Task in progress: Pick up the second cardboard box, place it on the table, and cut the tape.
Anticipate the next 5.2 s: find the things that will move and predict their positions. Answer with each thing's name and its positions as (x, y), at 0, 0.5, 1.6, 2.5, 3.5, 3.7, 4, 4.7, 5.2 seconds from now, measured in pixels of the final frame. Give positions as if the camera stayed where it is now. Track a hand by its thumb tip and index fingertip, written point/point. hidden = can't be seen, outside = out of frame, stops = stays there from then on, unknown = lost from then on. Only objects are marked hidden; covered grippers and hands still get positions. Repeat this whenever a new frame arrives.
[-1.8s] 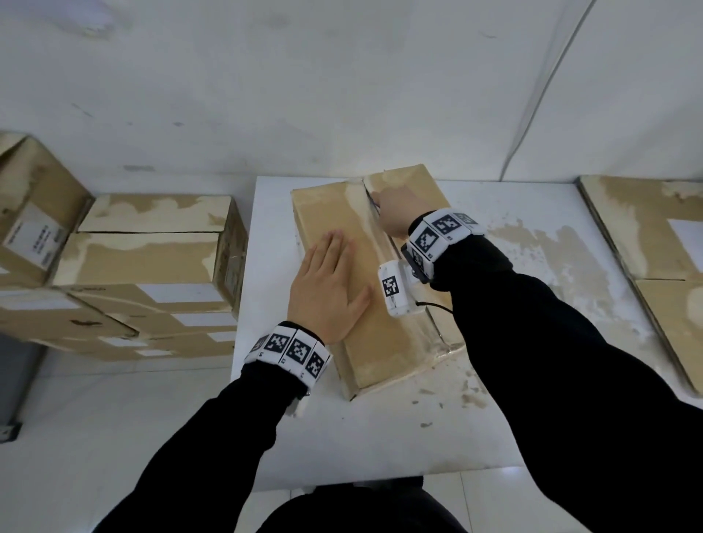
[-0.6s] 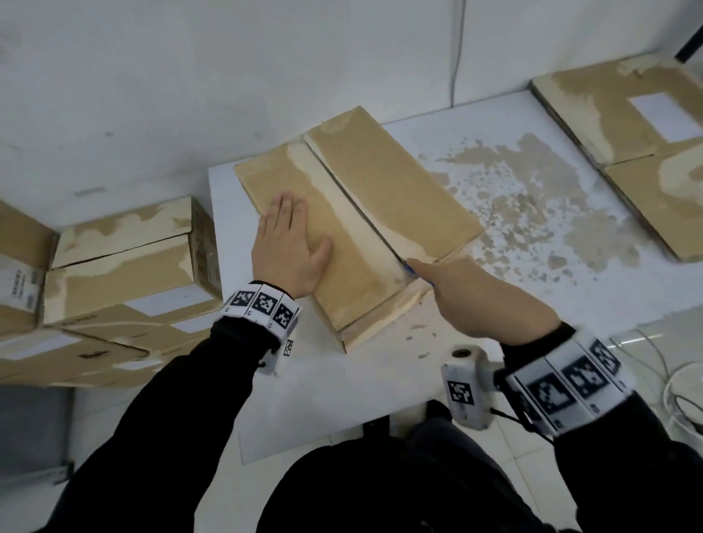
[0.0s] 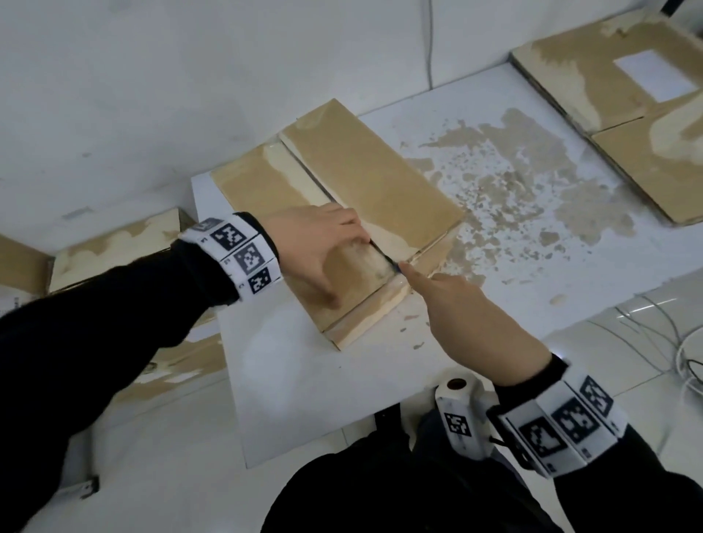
cardboard box with PICO logo and labels: (338, 214) (338, 214) (328, 218) (326, 209) (369, 220) (346, 234) (343, 234) (351, 231) (346, 228)
blue utility knife: (397, 267) (407, 271) (447, 279) (412, 255) (505, 155) (495, 225) (484, 231) (505, 290) (508, 254)
left hand: (345, 304)/(366, 240) (336, 311)/(361, 244) (371, 270)/(357, 233) (377, 228)/(370, 230) (309, 201)/(303, 202) (373, 238)/(369, 198) (403, 299)/(400, 225) (406, 284)/(393, 208) (415, 215)/(395, 229)
right hand: (436, 305)/(401, 250) (449, 297)/(404, 251) (446, 281)/(408, 261) (465, 267)/(414, 240) (512, 167)/(497, 186) (488, 217)/(483, 232) (500, 233)/(478, 226) (522, 281)/(496, 283) (507, 259)/(490, 250)

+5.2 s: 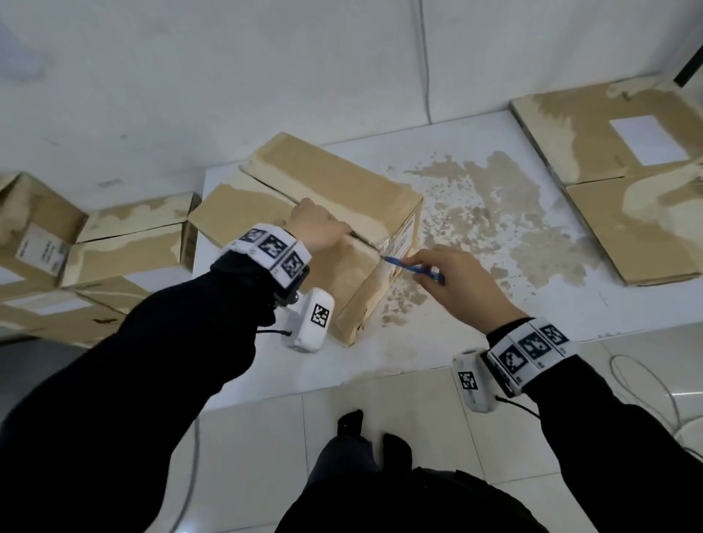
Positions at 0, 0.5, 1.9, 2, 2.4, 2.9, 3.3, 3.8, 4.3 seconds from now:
cardboard box with PICO logo and labels: (313, 231) (312, 227) (307, 239) (308, 226) (300, 219) (289, 236) (280, 155) (249, 218) (265, 212)
blue utility knife: (413, 268) (398, 249) (475, 297) stops
left hand: (347, 223)/(334, 233) (351, 219)/(343, 226) (286, 298)/(274, 273) (292, 295)/(278, 274) (308, 293)/(291, 257) (193, 236)/(189, 224) (235, 118)/(222, 50) (273, 209)/(268, 154) (280, 221)/(264, 165)
right hand: (414, 273)/(402, 263) (432, 278)/(414, 265) (391, 181)/(410, 187) (347, 178)/(362, 174) (378, 171)/(425, 192) (377, 261)/(369, 268) (334, 277)/(379, 245) (332, 311)/(318, 327) (365, 140)/(343, 135)

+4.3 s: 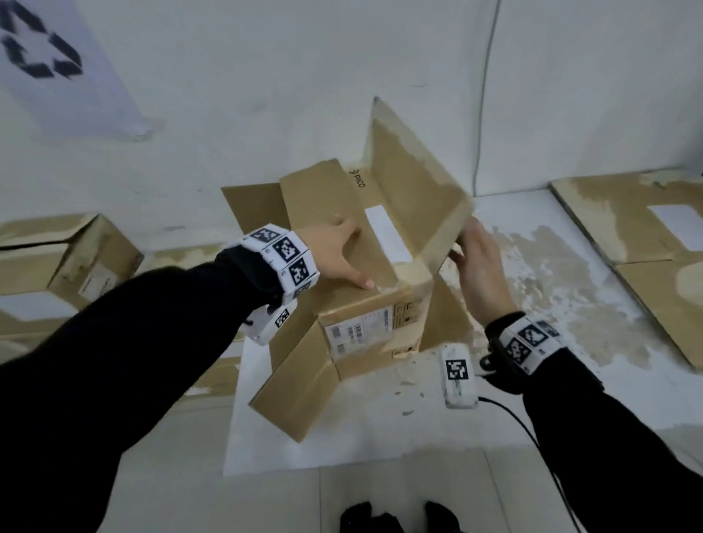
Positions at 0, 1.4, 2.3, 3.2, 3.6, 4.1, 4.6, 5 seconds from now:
cardboard box with PICO logo and labels: (357, 275) (380, 277) (373, 288) (365, 281) (364, 280) (375, 298) (498, 255) outside
left hand: (374, 286)/(354, 231) (405, 332)/(373, 280) (411, 320)/(402, 277) (378, 266)/(370, 245) (359, 273)/(338, 252) (300, 302)/(270, 312) (384, 250)/(380, 264) (575, 238)/(556, 243)
right hand: (463, 220)/(439, 213) (435, 206)/(430, 207) (446, 314)/(457, 308) (378, 263)/(377, 245) (377, 268)/(380, 249) (442, 286)/(458, 290) (573, 238)/(579, 245) outside

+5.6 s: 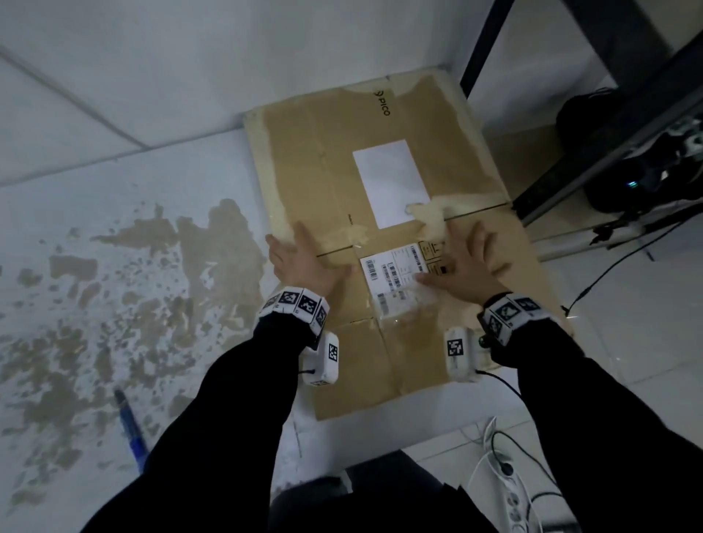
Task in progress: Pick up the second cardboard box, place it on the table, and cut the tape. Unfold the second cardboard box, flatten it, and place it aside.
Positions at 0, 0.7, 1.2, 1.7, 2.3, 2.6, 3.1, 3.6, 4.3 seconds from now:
cardboard box with PICO logo and labels: (395, 236) (341, 236) stops
left hand: (356, 262)/(295, 222) outside outside outside outside outside outside outside outside
right hand: (412, 278)/(451, 224) (220, 409)/(203, 419) outside outside outside outside outside outside outside

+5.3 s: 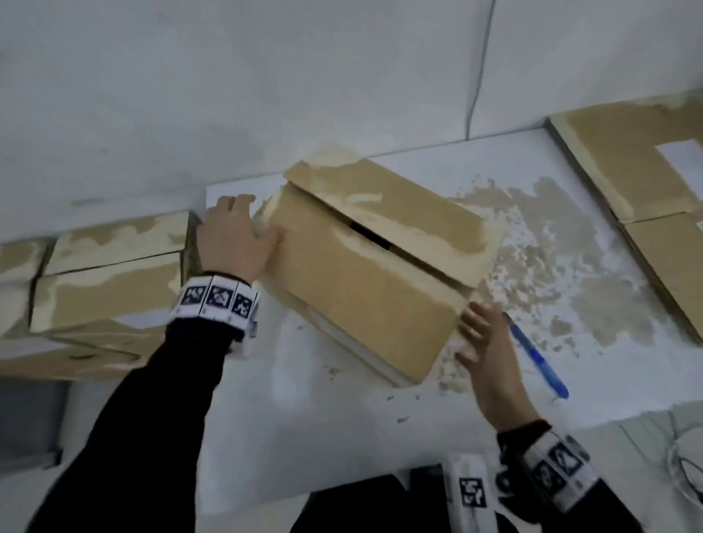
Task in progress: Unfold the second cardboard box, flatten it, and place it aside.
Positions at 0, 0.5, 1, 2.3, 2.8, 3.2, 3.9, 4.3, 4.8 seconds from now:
cardboard box with gray tape seam: (373, 264) (379, 258) (383, 235) (312, 269) (325, 260) stops
blue utility knife: (537, 357) (537, 357) (537, 357) (319, 199) (262, 197) (301, 240) (409, 359) (412, 355) (373, 434)
left hand: (284, 222)/(252, 197) (414, 331)/(352, 259) (464, 319)/(427, 269) (310, 321)/(283, 298) (304, 316)/(275, 273) (300, 313)/(273, 269) (327, 326)/(335, 300) (351, 318)/(357, 293) (354, 303)/(354, 286)
right hand: (495, 297)/(473, 293) (522, 267)/(505, 261) (560, 260)/(533, 257) (334, 207)/(326, 198) (283, 197)/(277, 194) (321, 235)/(309, 233) (423, 360)/(398, 327) (427, 358)/(404, 329) (407, 428)/(373, 409)

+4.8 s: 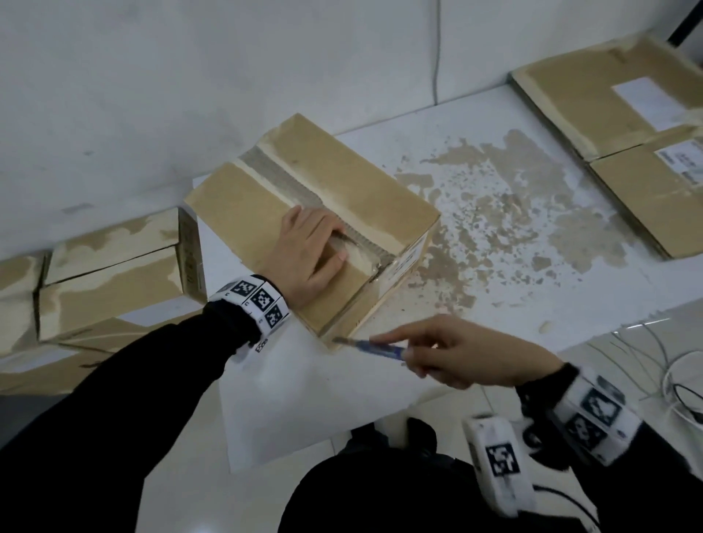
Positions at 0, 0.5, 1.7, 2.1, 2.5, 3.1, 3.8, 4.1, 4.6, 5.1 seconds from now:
cardboard box with gray tape seam: (314, 222) (317, 216) (348, 231) (334, 243) (327, 247) (329, 247) (327, 238) (328, 241) (345, 258) (339, 246)
blue utility knife: (373, 348) (410, 300) (517, 186) (491, 290) (488, 260) (506, 286) (498, 267) (543, 232) (536, 301) (536, 301)
left hand: (344, 248)/(343, 237) (354, 234)/(350, 234) (273, 226)/(283, 222) (328, 242)/(327, 222) (389, 253)/(365, 242) (381, 227)/(361, 231) (385, 213)/(376, 241) (375, 211)/(375, 229) (325, 321)/(308, 318) (340, 332)/(322, 308)
right hand: (404, 345)/(372, 334) (411, 303)/(391, 286) (513, 204)/(503, 204) (482, 278)/(467, 274) (497, 261)/(478, 244) (518, 282)/(495, 271) (497, 268)/(473, 256) (544, 241)/(533, 228) (448, 272)/(431, 272) (413, 163)/(421, 169)

